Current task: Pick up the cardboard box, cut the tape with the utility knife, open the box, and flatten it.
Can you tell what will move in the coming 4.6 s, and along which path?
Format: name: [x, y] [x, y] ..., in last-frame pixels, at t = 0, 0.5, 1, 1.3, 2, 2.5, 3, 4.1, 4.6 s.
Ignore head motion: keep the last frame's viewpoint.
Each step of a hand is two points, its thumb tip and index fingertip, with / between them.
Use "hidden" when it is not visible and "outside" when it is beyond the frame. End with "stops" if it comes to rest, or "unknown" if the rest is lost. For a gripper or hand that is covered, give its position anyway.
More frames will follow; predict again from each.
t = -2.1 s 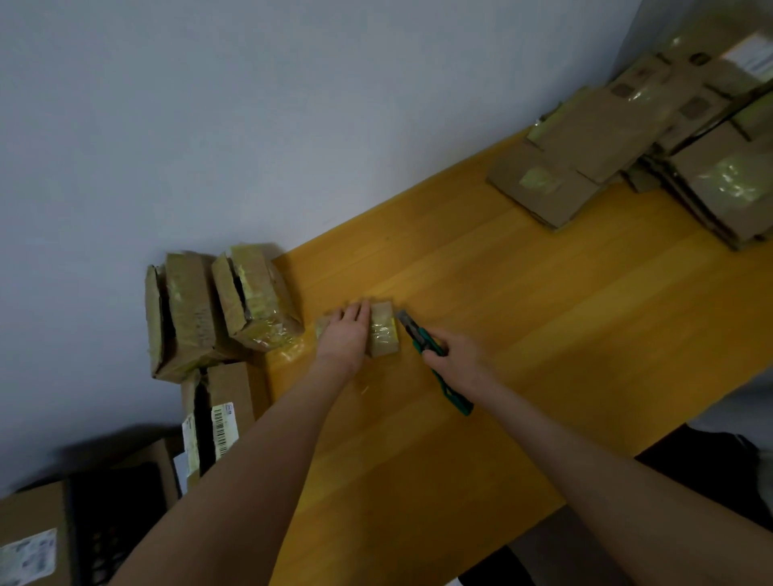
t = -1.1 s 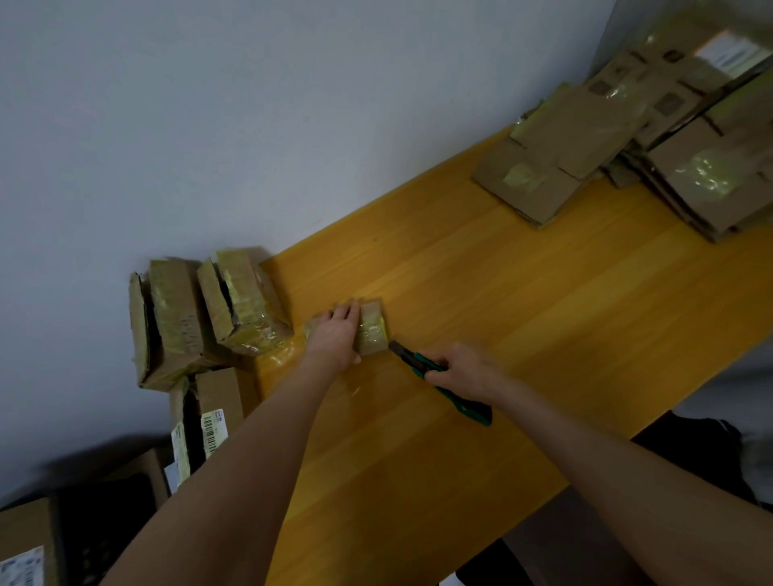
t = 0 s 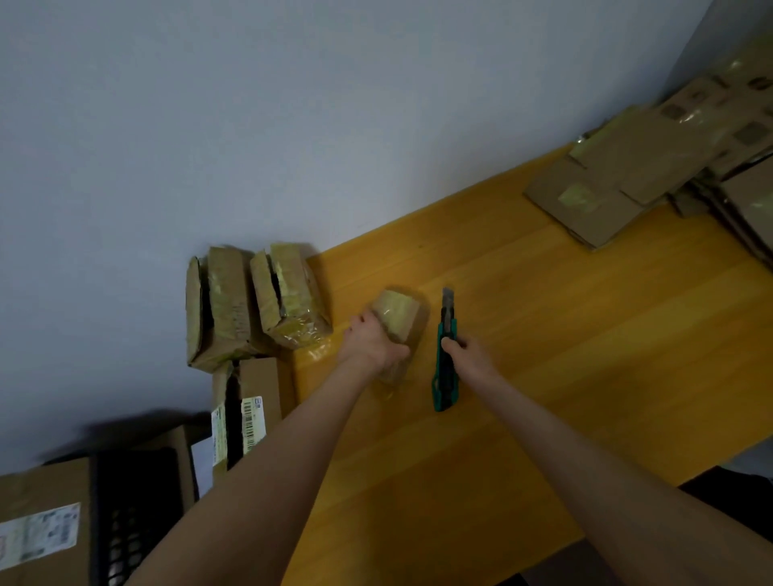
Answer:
small taped cardboard box with blue-edged label: [391, 332] [388, 364] [390, 364] [391, 365] [396, 374] [401, 306] [410, 290] [416, 298] [415, 303]
green utility knife: [446, 352] [468, 387] [466, 380] [473, 385] [479, 373] [500, 416] stops
left hand: [406, 351]/[366, 313] [380, 380]/[380, 320] [380, 381]/[385, 318] [380, 382]/[385, 318] [407, 392]/[357, 336] [423, 337]/[365, 289] [421, 284]/[374, 237] [393, 284]/[381, 270] [381, 291]/[399, 274]
right hand: [442, 339]/[446, 341] [450, 368]/[446, 346] [449, 362]/[442, 344] [454, 370]/[449, 346] [463, 362]/[470, 345] [394, 319]/[407, 321] [417, 284]/[419, 287] [417, 289]/[423, 297] [433, 295]/[430, 294]

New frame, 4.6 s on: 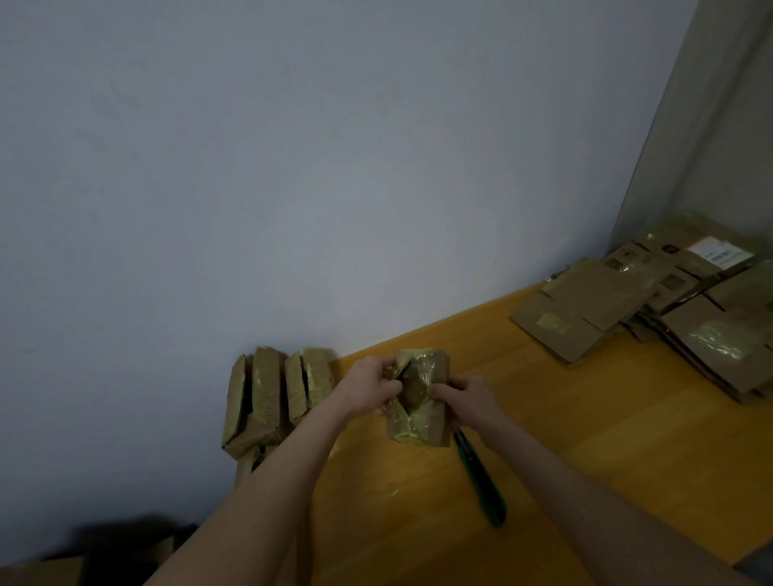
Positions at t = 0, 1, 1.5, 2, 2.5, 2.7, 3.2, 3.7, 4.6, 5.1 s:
small taped cardboard box with blue-edged label: [418, 396] [437, 385] [433, 384] [436, 393] [418, 405] [425, 378] [418, 385] [444, 377] [446, 381] [426, 376]
left hand: [392, 384]/[406, 373] [415, 369]/[414, 393] [392, 363]/[396, 377] [409, 357]/[400, 388] [397, 361]/[394, 376] [367, 368]/[343, 371] [378, 386]/[379, 387] [398, 385]/[416, 361] [409, 389]/[420, 393] [414, 376]/[382, 366]
right hand: [431, 390]/[430, 390] [456, 368]/[468, 346] [466, 365]/[465, 366] [466, 368]/[456, 326] [457, 364]/[457, 381] [472, 355]/[474, 377] [468, 366]/[466, 383] [473, 382]/[474, 364] [455, 384]/[462, 384] [470, 374]/[460, 385]

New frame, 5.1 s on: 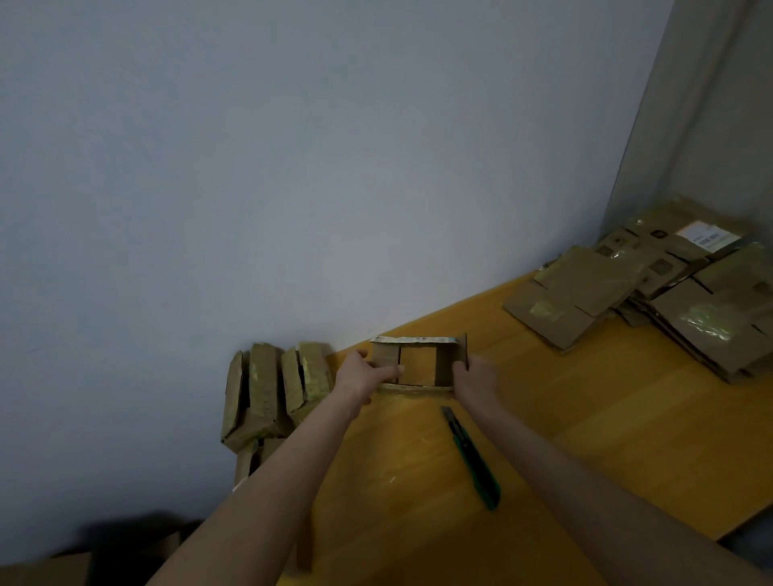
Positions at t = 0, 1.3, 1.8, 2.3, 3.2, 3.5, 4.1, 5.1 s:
small taped cardboard box with blue-edged label: [418, 365] [399, 405] [406, 472] [402, 473] [399, 481] [404, 482] [430, 456] [650, 310]
left hand: [405, 365]/[375, 357] [358, 402]/[350, 400] [364, 462]/[352, 458] [365, 463]/[372, 421] [395, 484]/[385, 455] [383, 485]/[372, 443] [390, 460]/[364, 449] [625, 314]/[590, 304]
right hand: [460, 361]/[451, 373] [443, 401]/[451, 386] [427, 454]/[421, 439] [402, 460]/[400, 422] [398, 472]/[395, 438] [426, 470]/[414, 430] [471, 446]/[474, 430] [711, 295]/[723, 267]

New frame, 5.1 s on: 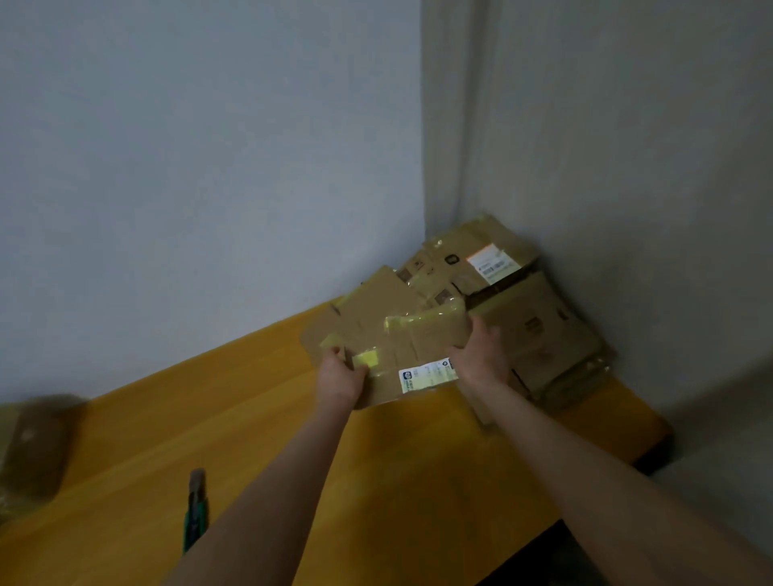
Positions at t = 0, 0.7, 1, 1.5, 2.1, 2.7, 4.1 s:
small taped cardboard box with blue-edged label: [407, 354] [455, 277] stops
long cardboard box with barcode label: outside outside outside outside outside outside [95, 508]
left hand: [364, 365]/[340, 350] [440, 292]/[412, 275] [391, 345]/[362, 315] [206, 517]/[181, 472] outside outside outside/[5, 496]
right hand: [448, 345]/[469, 310] [461, 278]/[470, 254] [418, 316]/[419, 290] [260, 458]/[261, 422] outside/[70, 536] [16, 570]/[42, 525] [23, 548]/[113, 490]

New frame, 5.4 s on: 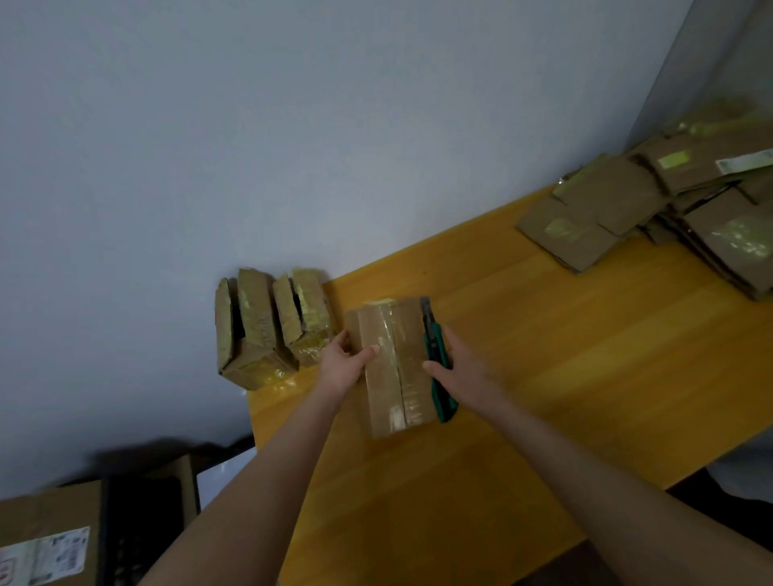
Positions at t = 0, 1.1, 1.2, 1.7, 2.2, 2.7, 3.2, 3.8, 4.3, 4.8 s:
green utility knife: [438, 360] [439, 413] [441, 420] [477, 355] [460, 352] [471, 366] [481, 395] [489, 411] [511, 413] [464, 358]
long cardboard box with barcode label: [393, 366] [398, 371] [396, 367] [389, 320] [395, 364] [394, 369] [387, 371] [387, 370] [388, 371] [412, 388]
left hand: [380, 345]/[343, 331] [388, 347]/[357, 332] [384, 344]/[352, 330] [377, 318]/[342, 322] [396, 377]/[388, 375] [414, 407]/[398, 330] [404, 411]/[389, 334] [406, 409]/[390, 333] [405, 413]/[394, 335] [399, 381]/[370, 360]
right hand: [420, 358]/[435, 321] [416, 398]/[414, 373] [421, 407]/[418, 377] [468, 353]/[474, 356] [453, 351]/[462, 353] [460, 365]/[471, 365] [472, 385]/[470, 359] [479, 403]/[472, 376] [499, 402]/[499, 394] [458, 345]/[455, 358]

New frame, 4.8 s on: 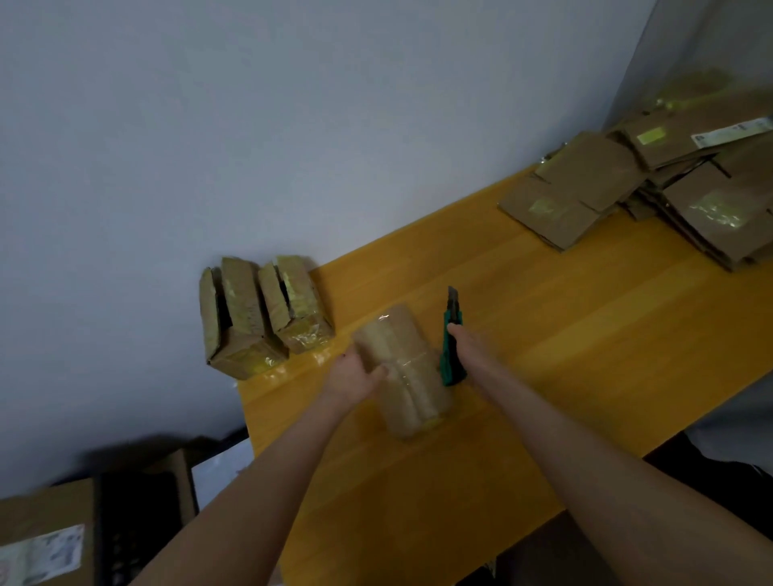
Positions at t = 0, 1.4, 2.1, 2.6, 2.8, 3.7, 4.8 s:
green utility knife: [452, 337] [458, 381] [472, 377] [461, 366] stops
long cardboard box with barcode label: [402, 370] [359, 374] [373, 389] [384, 402] [383, 402] [383, 383] [373, 294]
left hand: [389, 363]/[360, 345] [390, 404]/[369, 332] [404, 381]/[347, 343] [396, 407]/[349, 354] [394, 409]/[349, 357] [359, 363]/[352, 365] [330, 260]/[333, 267]
right hand: [446, 325]/[444, 338] [445, 374]/[436, 353] [458, 366]/[465, 355] [387, 385]/[411, 398] [391, 392]/[405, 401] [395, 366]/[416, 379] [421, 293]/[419, 305]

